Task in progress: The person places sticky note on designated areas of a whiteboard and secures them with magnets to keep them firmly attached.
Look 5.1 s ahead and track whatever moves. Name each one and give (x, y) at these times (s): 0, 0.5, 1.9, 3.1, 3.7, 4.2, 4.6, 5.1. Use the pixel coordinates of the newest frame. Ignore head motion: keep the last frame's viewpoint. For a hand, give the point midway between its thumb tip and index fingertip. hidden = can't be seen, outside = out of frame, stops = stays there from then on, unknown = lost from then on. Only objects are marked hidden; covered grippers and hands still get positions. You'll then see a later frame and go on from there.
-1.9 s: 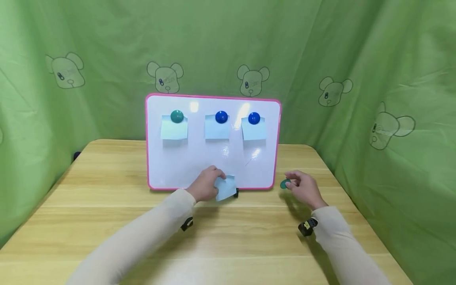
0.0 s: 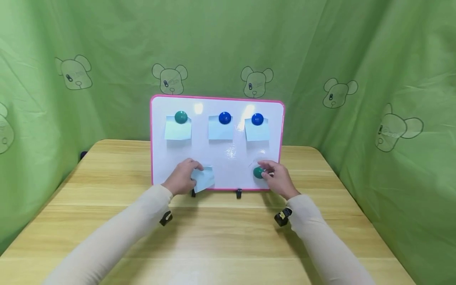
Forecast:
light blue sticky note: (203, 179) (197, 175) (180, 168) (179, 165) stops
round green magnet: (259, 172) (257, 166) (231, 158) (208, 156) (198, 158) (192, 159) (187, 157) (184, 156)
left hand: (210, 176) (203, 172) (186, 164) (182, 161) stops
right hand: (271, 168) (269, 164) (244, 156) (222, 155) (213, 157) (207, 157) (201, 156) (199, 155)

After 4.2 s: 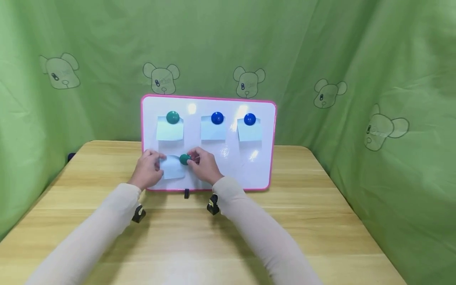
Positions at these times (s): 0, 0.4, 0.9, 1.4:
round green magnet: (185, 159) (179, 158) (176, 157) (176, 156)
right hand: (200, 157) (194, 156) (191, 155) (191, 154)

